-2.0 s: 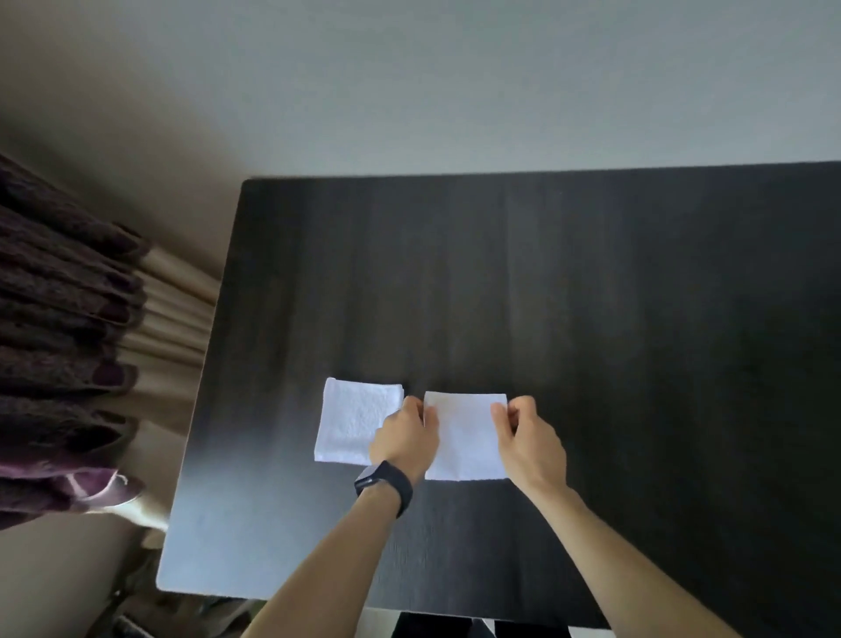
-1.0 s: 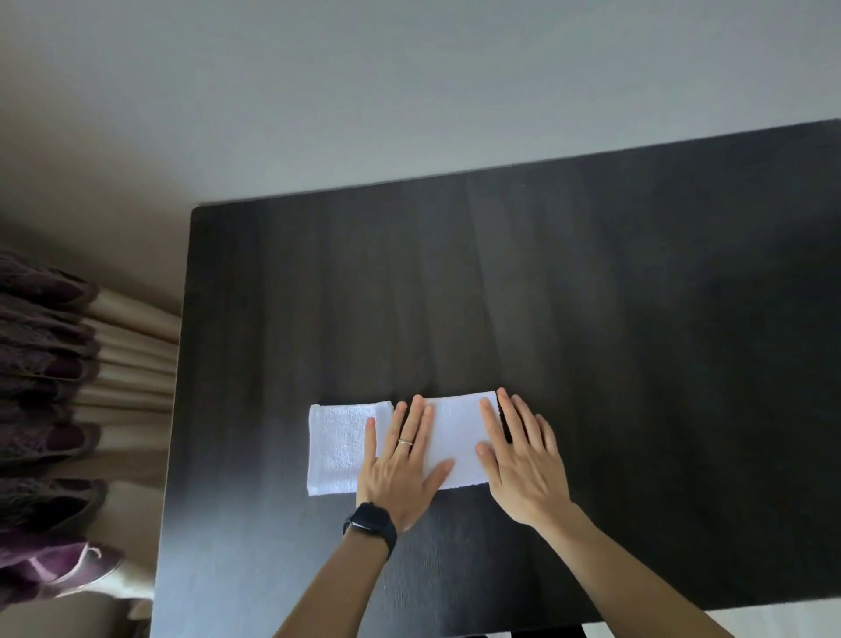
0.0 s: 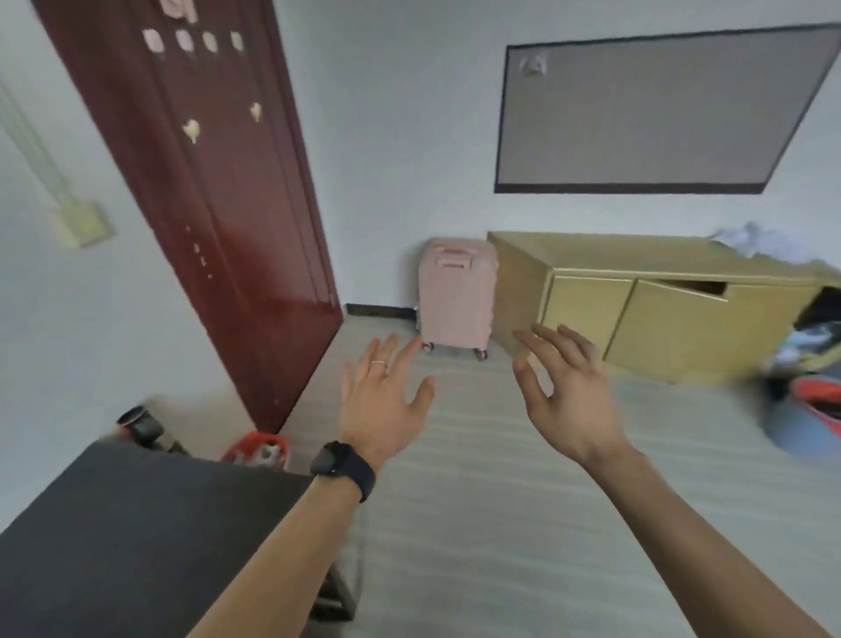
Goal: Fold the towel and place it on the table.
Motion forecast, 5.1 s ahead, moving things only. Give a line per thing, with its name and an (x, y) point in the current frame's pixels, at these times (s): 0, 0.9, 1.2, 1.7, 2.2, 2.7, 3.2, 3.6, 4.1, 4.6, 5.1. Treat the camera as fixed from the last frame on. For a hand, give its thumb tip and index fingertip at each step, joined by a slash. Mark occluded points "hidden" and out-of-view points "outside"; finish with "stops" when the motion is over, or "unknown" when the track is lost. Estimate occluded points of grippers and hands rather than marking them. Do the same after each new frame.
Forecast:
small white towel: hidden hidden hidden hidden hidden (746, 235) (751, 219) (756, 184) (724, 176) (703, 177) (693, 185)
left hand: (430, 378)/(417, 336) (710, 188)/(710, 164) (736, 184)/(733, 163) (722, 204)/(718, 192) (714, 228)/(707, 222) (698, 256)/(690, 250) (698, 257)/(690, 251) (740, 184)/(739, 172) (724, 172)/(716, 172) (698, 171)/(693, 169) (681, 180)/(673, 184)
right hand: (521, 363)/(519, 337) (794, 198)/(798, 191) (811, 194)/(815, 183) (784, 211)/(785, 205) (762, 231)/(763, 232) (747, 246)/(747, 244) (754, 220)/(753, 224) (753, 180)/(749, 180) (733, 167)/(733, 171) (715, 167)/(715, 171) (718, 180)/(719, 183)

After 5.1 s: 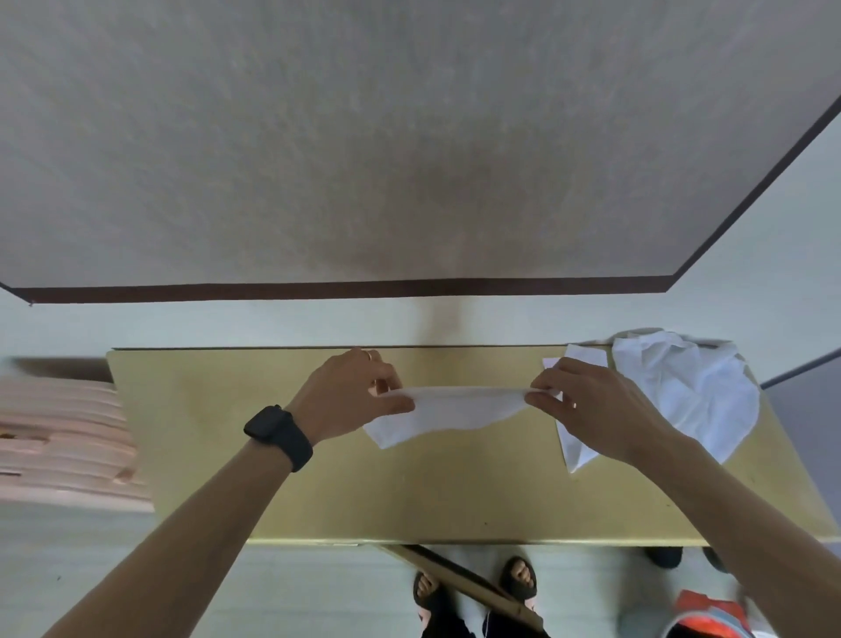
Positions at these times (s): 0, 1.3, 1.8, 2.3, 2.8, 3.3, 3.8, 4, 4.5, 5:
small white towel: (453, 409) (437, 498) (435, 481) (437, 481) (436, 480) (425, 438) (430, 451) (434, 471) (433, 455) (435, 442)
left hand: (413, 396)/(400, 393) (379, 539)/(382, 533) (377, 452)/(379, 448) (380, 449)/(383, 446) (382, 446)/(379, 447) (386, 478)/(385, 489) (405, 543)/(409, 510) (391, 543)/(415, 526) (416, 492)/(417, 488) (410, 414)/(408, 417)
right hand: (532, 394)/(535, 397) (510, 537)/(509, 540) (493, 448)/(492, 449) (493, 449)/(492, 450) (489, 454)/(494, 441) (436, 430)/(437, 404) (456, 550)/(457, 505) (472, 540)/(463, 522) (466, 492)/(461, 488) (462, 419)/(458, 423)

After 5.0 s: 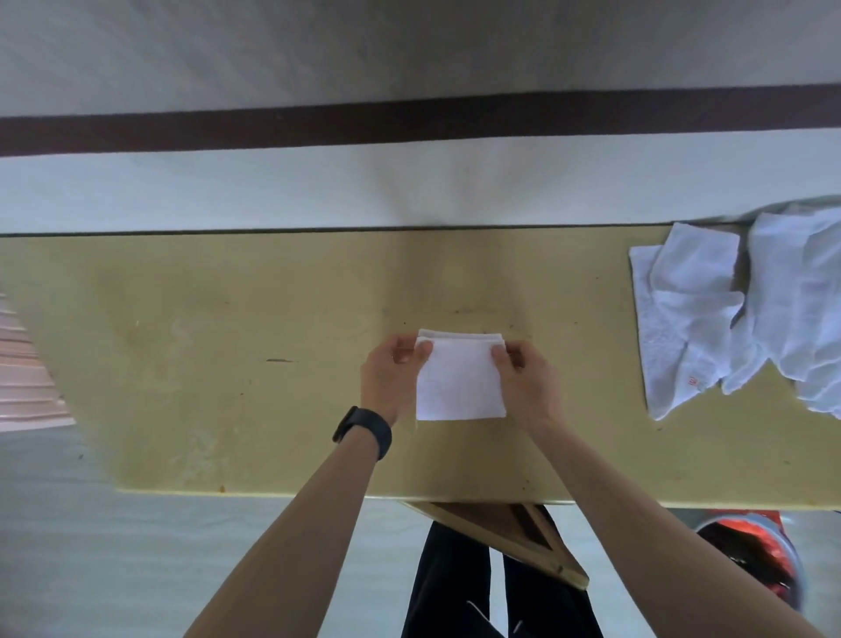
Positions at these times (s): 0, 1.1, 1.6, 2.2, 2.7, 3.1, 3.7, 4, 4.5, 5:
small white towel: (461, 378) (467, 372) (466, 388) (461, 386) (458, 392) (463, 382) outside hidden hidden hidden
left hand: (425, 340)/(421, 342) (451, 378)/(443, 335) (457, 411)/(454, 365) (480, 407)/(495, 367) (434, 385)/(410, 383) (438, 389)/(426, 373) outside unknown
right hand: (502, 346)/(496, 349) (486, 395)/(493, 355) (490, 424)/(519, 404) (499, 434)/(509, 429) (488, 385)/(496, 383) (494, 382)/(490, 378) outside/(534, 613) unknown

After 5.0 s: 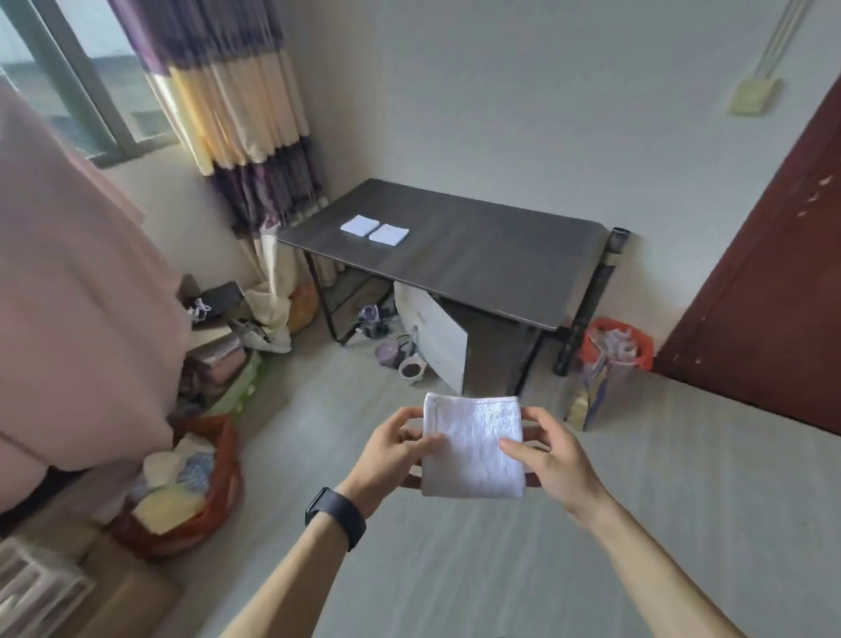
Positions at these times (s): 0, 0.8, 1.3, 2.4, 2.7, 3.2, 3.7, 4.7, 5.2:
small white towel: (473, 446) (350, 246) (334, 216) (359, 220) (360, 222) (359, 219) (366, 222) (366, 222) hidden
left hand: (445, 436)/(441, 418) (334, 246)/(333, 240) (322, 214)/(324, 212) (353, 212)/(354, 216) (354, 214)/(355, 217) (354, 214)/(354, 212) (356, 223)/(362, 218) (434, 176)/(454, 160) (498, 189)/(553, 178)
right hand: (501, 442)/(505, 420) (364, 241)/(366, 232) (345, 212)/(349, 209) (370, 217)/(373, 219) (372, 220)/(372, 222) (368, 218)/(377, 218) (362, 228)/(377, 226) (427, 185)/(449, 189) (446, 215)/(483, 228)

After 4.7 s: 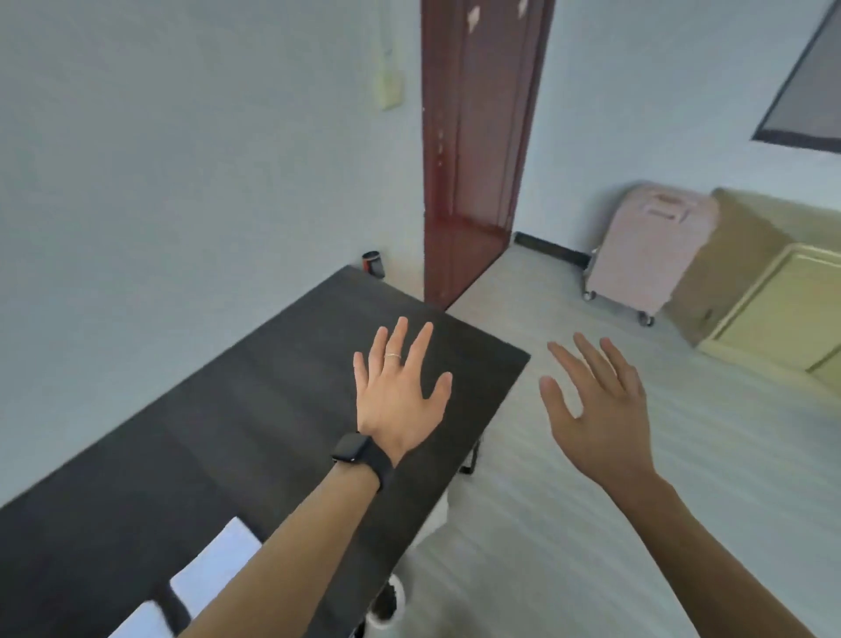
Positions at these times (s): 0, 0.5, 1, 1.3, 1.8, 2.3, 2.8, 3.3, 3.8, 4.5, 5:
left hand: (447, 369)/(426, 321) outside outside outside outside outside outside outside outside outside outside
right hand: (548, 379)/(551, 347) outside outside outside outside outside outside outside outside outside outside

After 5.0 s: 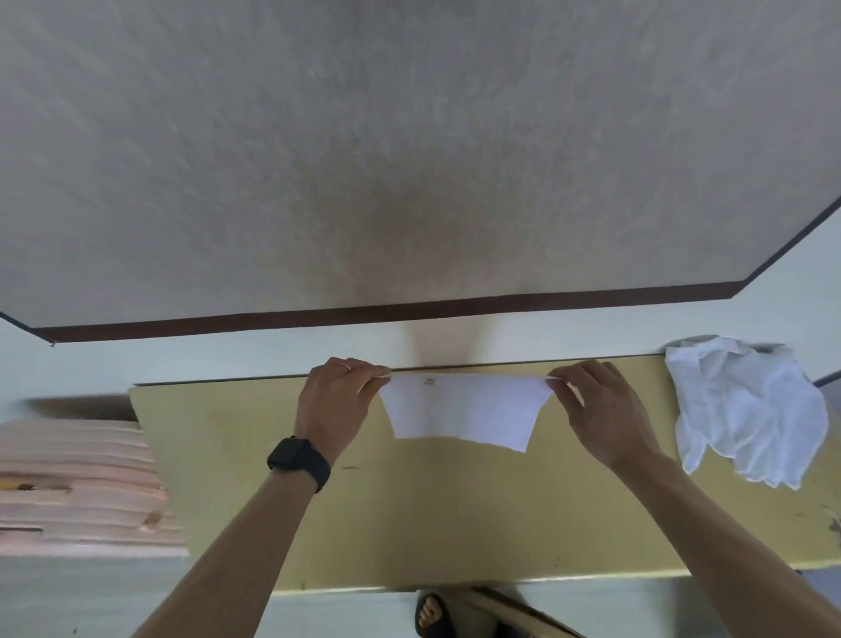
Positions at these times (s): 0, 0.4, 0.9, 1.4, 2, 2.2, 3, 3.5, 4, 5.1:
white towel with small orange logo: (467, 409) (459, 436) (461, 520) (460, 494) (461, 494) (461, 493) (444, 470) (453, 513) (449, 480) (451, 473)
left hand: (380, 381)/(383, 376) (382, 468)/(385, 463) (398, 573)/(398, 573) (401, 460)/(403, 456) (401, 461)/(402, 459) (401, 459)/(398, 455) (430, 535)/(430, 521) (414, 580)/(437, 569) (434, 497)/(428, 503) (422, 447)/(418, 463)
right hand: (560, 385)/(557, 381) (544, 468)/(542, 462) (540, 579)/(539, 579) (521, 462)/(518, 459) (518, 460)/(517, 460) (519, 465)/(526, 455) (468, 485)/(463, 462) (493, 597)/(481, 567) (473, 490)/(474, 490) (478, 444)/(480, 458)

